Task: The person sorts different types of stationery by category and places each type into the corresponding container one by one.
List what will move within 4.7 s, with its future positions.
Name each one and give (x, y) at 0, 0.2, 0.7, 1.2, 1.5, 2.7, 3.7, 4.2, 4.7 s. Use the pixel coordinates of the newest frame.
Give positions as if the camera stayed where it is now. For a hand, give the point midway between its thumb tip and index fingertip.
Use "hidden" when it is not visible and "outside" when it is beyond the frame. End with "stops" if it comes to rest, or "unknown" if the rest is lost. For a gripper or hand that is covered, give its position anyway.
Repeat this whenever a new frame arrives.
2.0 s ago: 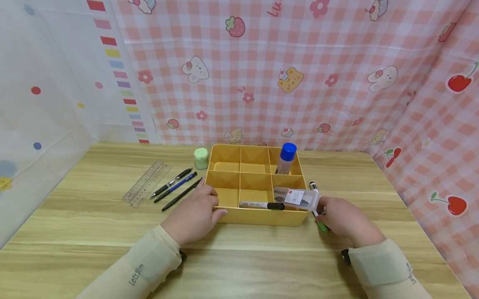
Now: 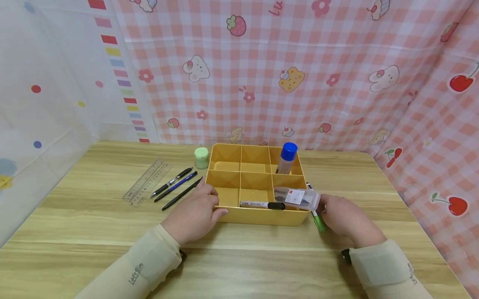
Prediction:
white marker with black cap: (314, 194) (314, 194) (315, 194) (314, 188) (317, 180) (304, 172) (288, 186) (286, 190) (280, 194)
right hand: (314, 205) (314, 205) (314, 203) (314, 197) (319, 190) (305, 185) (293, 195) (290, 196) (284, 200)

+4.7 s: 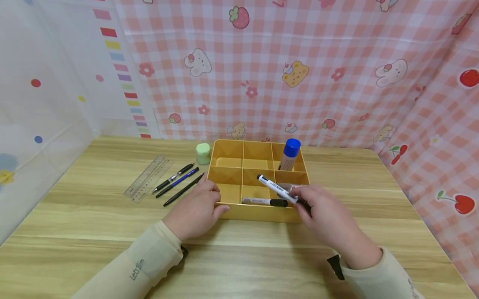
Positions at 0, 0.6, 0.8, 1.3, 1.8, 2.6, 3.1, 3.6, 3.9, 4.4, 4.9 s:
white marker with black cap: (283, 192) (281, 193) (281, 193) (281, 193) (281, 193) (280, 192) (280, 193) (279, 192) (279, 193) (276, 191) (269, 194)

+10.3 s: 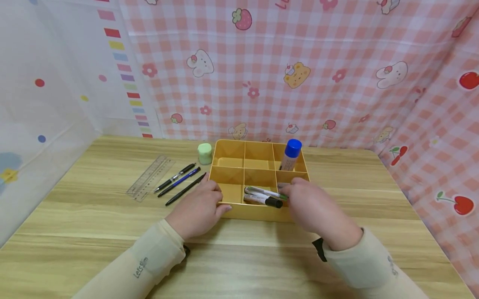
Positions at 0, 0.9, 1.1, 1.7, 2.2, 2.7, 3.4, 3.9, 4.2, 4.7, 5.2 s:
left hand: (225, 204) (225, 204) (225, 204) (225, 204) (224, 194) (173, 175) (174, 161) (185, 155) (192, 150) (204, 148) (209, 151)
right hand: (281, 195) (273, 198) (272, 198) (322, 167) (317, 186) (307, 200) (307, 199) (304, 199) (299, 201) stops

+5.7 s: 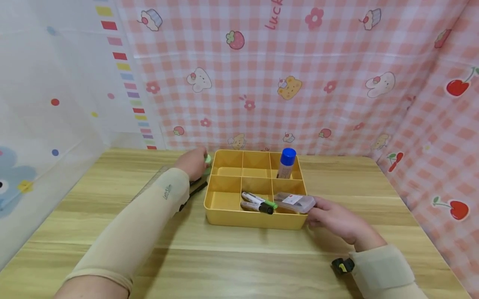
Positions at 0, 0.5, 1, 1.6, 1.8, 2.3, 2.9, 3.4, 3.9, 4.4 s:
small pale green cylinder: (207, 162) (204, 153) (214, 147) (243, 161) (244, 161) (255, 166) (257, 170) (251, 174) stops
left hand: (209, 161) (206, 151) (218, 142) (245, 155) (247, 157) (257, 162) (257, 166) (246, 161) (179, 152) (155, 175)

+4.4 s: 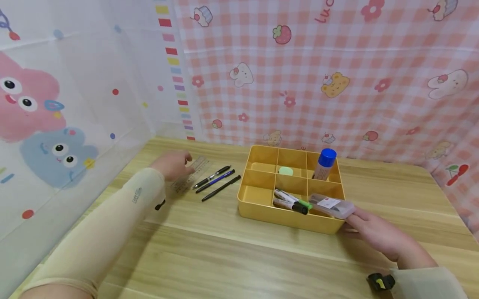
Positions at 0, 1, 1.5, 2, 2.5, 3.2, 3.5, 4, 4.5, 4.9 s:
black gel pen with clear barrel: (212, 177) (213, 178) (212, 154) (236, 151) (246, 157) (252, 161) (254, 163) (256, 164) (258, 164) (255, 166)
left hand: (194, 165) (202, 181) (203, 164) (223, 157) (234, 160) (241, 162) (243, 163) (246, 163) (248, 163) (250, 164)

